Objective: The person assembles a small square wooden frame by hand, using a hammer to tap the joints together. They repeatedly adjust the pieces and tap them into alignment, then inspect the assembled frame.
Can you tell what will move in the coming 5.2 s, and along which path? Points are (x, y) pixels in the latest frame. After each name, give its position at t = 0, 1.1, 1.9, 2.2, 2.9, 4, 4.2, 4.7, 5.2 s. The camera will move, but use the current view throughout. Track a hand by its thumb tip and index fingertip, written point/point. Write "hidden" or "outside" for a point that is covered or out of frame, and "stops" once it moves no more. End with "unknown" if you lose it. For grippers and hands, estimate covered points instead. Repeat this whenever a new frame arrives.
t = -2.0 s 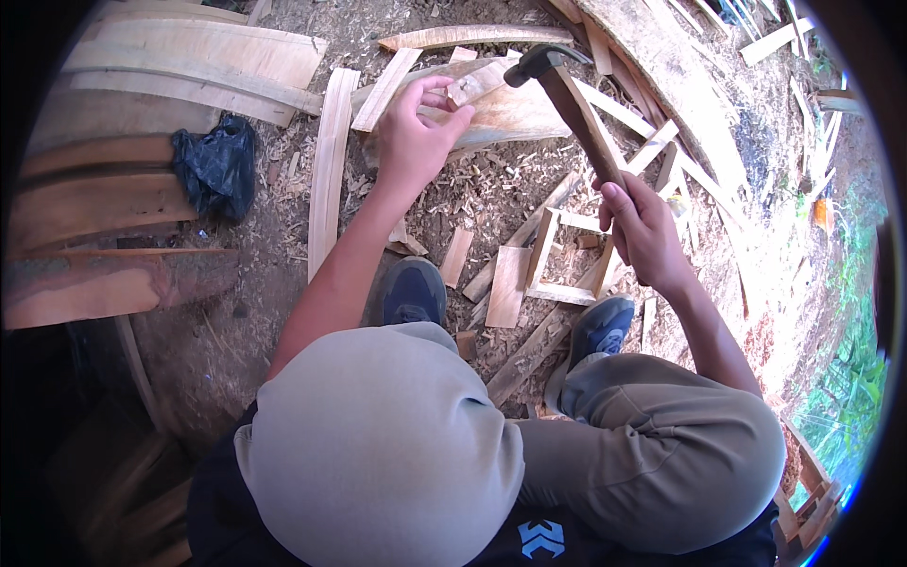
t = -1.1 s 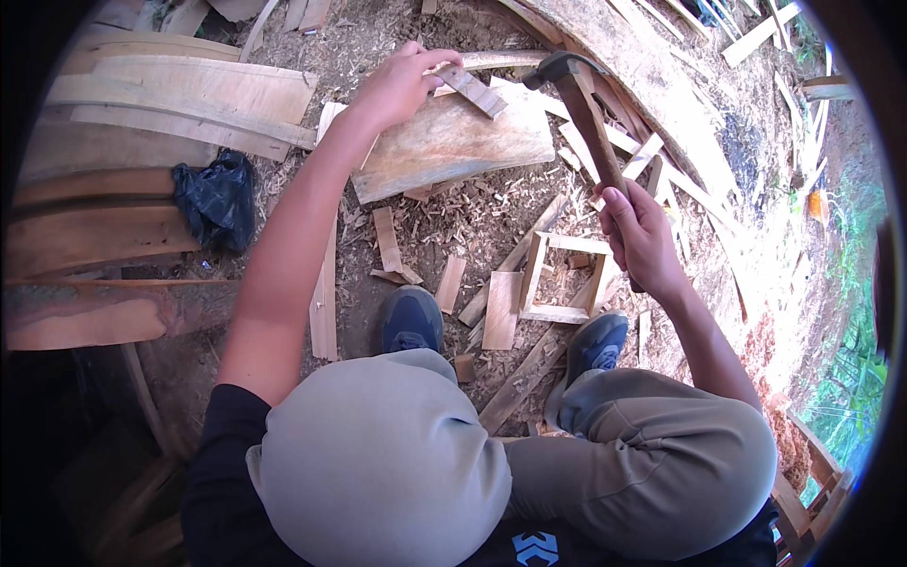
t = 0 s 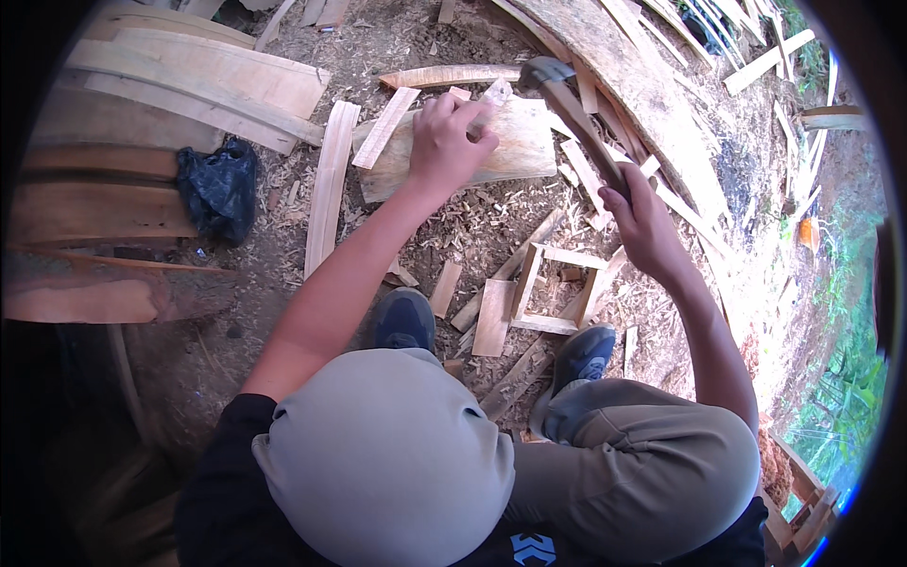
claw hammer with wooden handle: (582, 130) (565, 120) (572, 125) (585, 118) (563, 160) (561, 182) (523, 164) (563, 157) (583, 118)
short wooden block: (486, 105) (492, 110) (492, 107) (492, 105) (441, 75) (547, 158) (481, 110) (458, 93) (488, 105)
small metal nail: hidden hidden hidden hidden (454, 55) (575, 149) hidden hidden hidden
left hand: (486, 131)/(487, 108) (497, 126)/(488, 123) (495, 125)/(487, 123) (496, 125)/(486, 122) (429, 78)/(422, 69) (536, 167)/(534, 142) (463, 116)/(465, 114) (460, 99)/(441, 95) (491, 122)/(471, 108)
right hand: (609, 185)/(611, 178) (588, 166)/(602, 170) (584, 176)/(598, 181) (591, 170)/(606, 175) (582, 207)/(596, 203) (600, 147)/(576, 141) (558, 189)/(585, 144) (591, 208)/(599, 190) (605, 165)/(604, 167)

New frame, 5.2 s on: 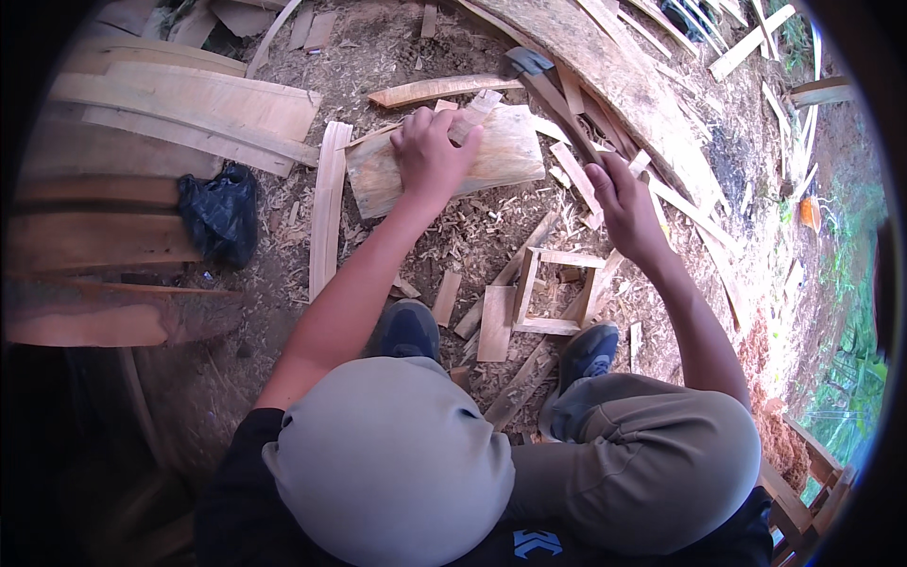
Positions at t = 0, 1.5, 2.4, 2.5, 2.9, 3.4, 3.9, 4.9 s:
claw hammer with wooden handle: (565, 119) (558, 92) (542, 110) (558, 104) (502, 158) stops
short wooden block: (473, 115) (475, 116) (471, 115) (456, 102) (404, 92) (513, 196) (472, 199) (439, 273)
small metal nail: hidden hidden hidden hidden (418, 67) (469, 141) (511, 216) (529, 249)
left hand: (477, 131)/(456, 119) (480, 133)/(459, 118) (478, 130)/(458, 119) (462, 111)/(448, 112) (387, 106)/(409, 102) (513, 211)/(509, 195) (476, 204)/(477, 214) (441, 275)/(433, 268)
right hand: (590, 164)/(591, 166) (581, 136)/(593, 148) (575, 145)/(592, 161) (583, 149)/(593, 164) (544, 190)/(549, 170) (542, 173)/(526, 196) (518, 223)/(521, 230) (533, 254)/(533, 253)

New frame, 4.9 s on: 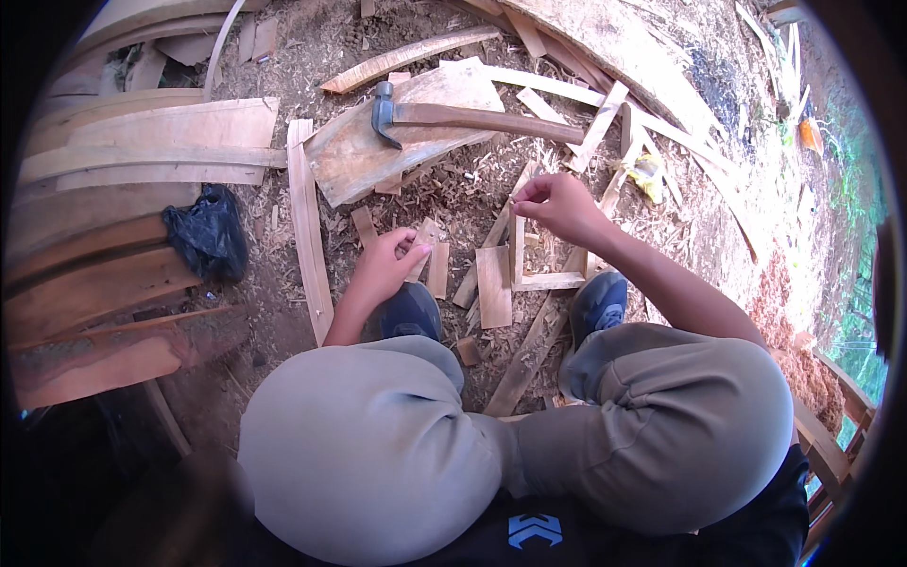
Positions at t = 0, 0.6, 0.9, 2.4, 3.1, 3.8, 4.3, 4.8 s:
short wooden block: (422, 245) (424, 244) (431, 247) (382, 246) stops
square wooden frame: (550, 248) (550, 248) (550, 248) (550, 248) (550, 248) (476, 235) (430, 258) (430, 260)
left hand: (425, 247)/(418, 241) (428, 248)/(424, 238) (431, 249)/(429, 241) (381, 249)/(371, 229) (480, 261)/(473, 236) (425, 223)/(428, 222) (379, 249)/(386, 239) (382, 250)/(385, 234)
right hand: (516, 207)/(516, 206) (541, 229)/(538, 221) (657, 260)/(659, 254) (743, 348)/(745, 348) (583, 194)/(578, 191) (557, 167)/(556, 150) (532, 230)/(519, 228) (559, 204)/(565, 177)

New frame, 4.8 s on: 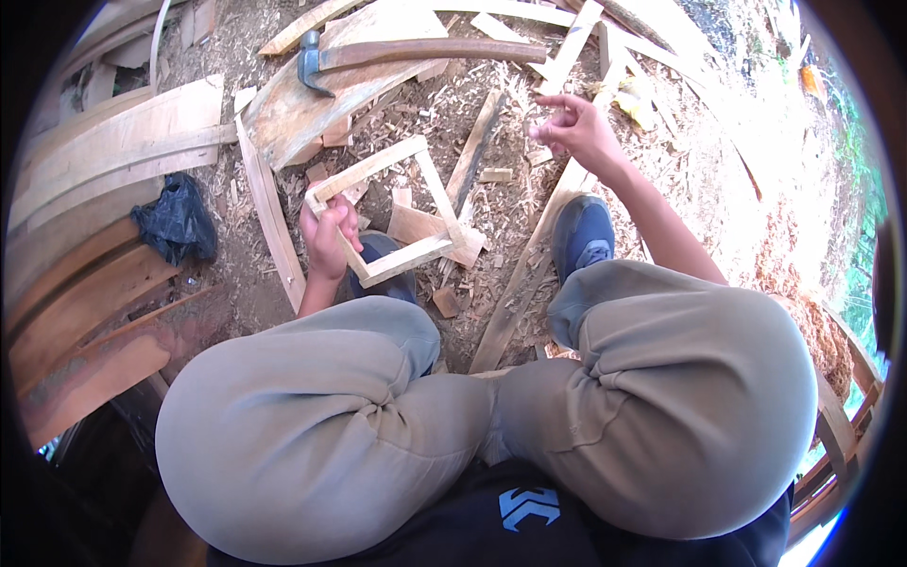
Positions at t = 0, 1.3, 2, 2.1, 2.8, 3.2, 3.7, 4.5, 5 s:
claw hammer with wooden handle: (411, 50) (411, 50) (467, 29) (500, 19) outside outside outside (393, 8) outside
square wooden frame: (384, 211) (278, 182) (316, 84) (324, 78) (374, 62) (376, 58) (401, 77) (418, 75) (397, 44)
left hand: (339, 208)/(342, 190) (223, 183)/(232, 171) (252, 91)/(272, 84) (265, 73)/(282, 68) (327, 82)/(289, 63) (334, 81)/(291, 62) (359, 98)/(304, 80) (376, 100)/(321, 71) (342, 26)/(348, 1)
right hand: (533, 136)/(539, 107) (754, 204)/(755, 191) (530, 83)/(518, 46) (550, 76)/(543, 41) (503, 39)/(521, 39) (507, 40)/(519, 28) (470, 23)/(482, 10) (460, 57)/(481, 49) outside/(543, 1)

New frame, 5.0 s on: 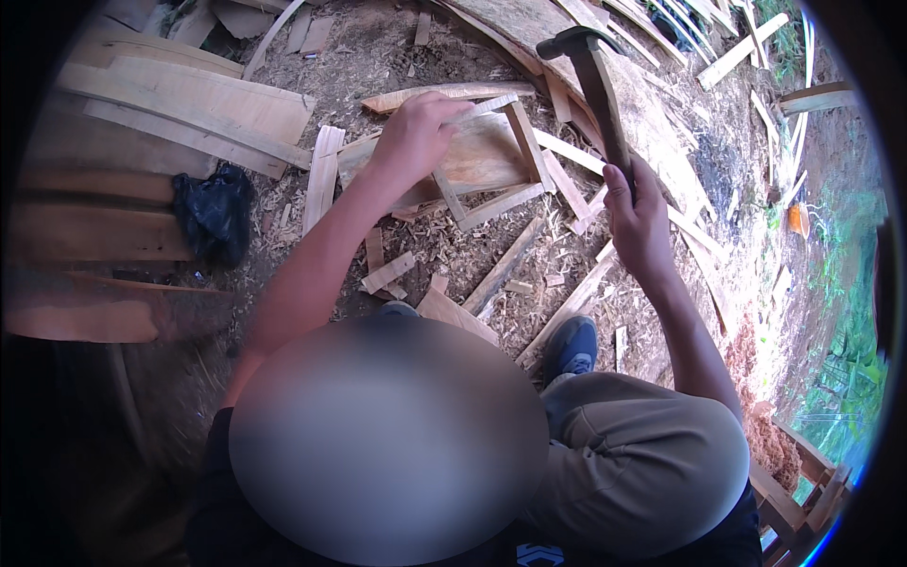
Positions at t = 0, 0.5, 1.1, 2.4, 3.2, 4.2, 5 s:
claw hammer with wooden handle: (601, 106) (585, 127) (553, 154) (579, 140) (583, 139) (580, 146) (578, 134)
square wooden frame: (489, 159) (446, 167) (449, 167) (461, 141) (466, 158) (452, 152) (454, 171)
left hand: (455, 124)/(467, 104) (438, 123)/(457, 113) (443, 123)/(455, 112) (413, 129)/(408, 104) (431, 175)/(402, 135) (412, 163)/(390, 150) (420, 182)/(395, 149)
right hand: (609, 169)/(607, 169) (592, 185)/(597, 185) (573, 208)/(589, 203) (590, 200)/(597, 193) (587, 186)/(598, 186) (587, 194)/(595, 196) (577, 191)/(589, 190)

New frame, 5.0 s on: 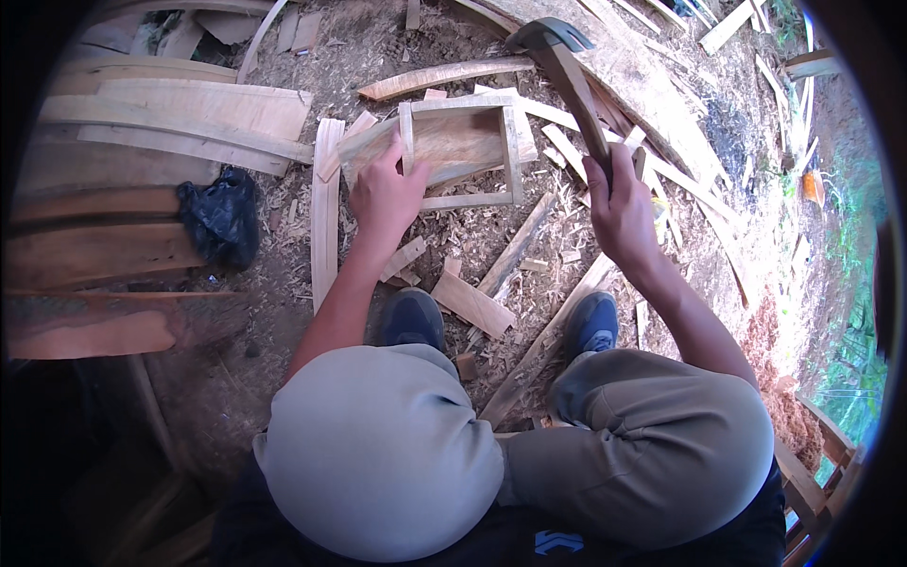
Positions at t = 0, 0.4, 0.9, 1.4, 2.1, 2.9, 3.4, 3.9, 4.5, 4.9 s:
claw hammer with wooden handle: (580, 102) (572, 131) (580, 127) (582, 122) (632, 94) (562, 104) (591, 60) (669, 59) (659, 88) (665, 79)
square wooden frame: (459, 152) (463, 154) (462, 152) (426, 123) (439, 99) (433, 100) (432, 100) (421, 83) (511, 116) (552, 147)
left hand: (424, 165)/(397, 135) (426, 164)/(409, 149) (419, 126)/(391, 96) (382, 86)/(386, 46) (462, 103)/(445, 60) (467, 101)/(427, 87) (465, 110)/(419, 89) (449, 71)/(412, 49) (439, 63)/(454, 70) (474, 125)/(460, 48)
right hand: (585, 162)/(599, 161) (583, 185)/(596, 181) (589, 178)/(602, 186) (590, 176)/(601, 181) (644, 168)/(647, 165) (593, 172)/(608, 172) (616, 150)/(633, 151) (675, 142)/(675, 151) (594, 187)/(632, 129) (598, 178)/(633, 136)

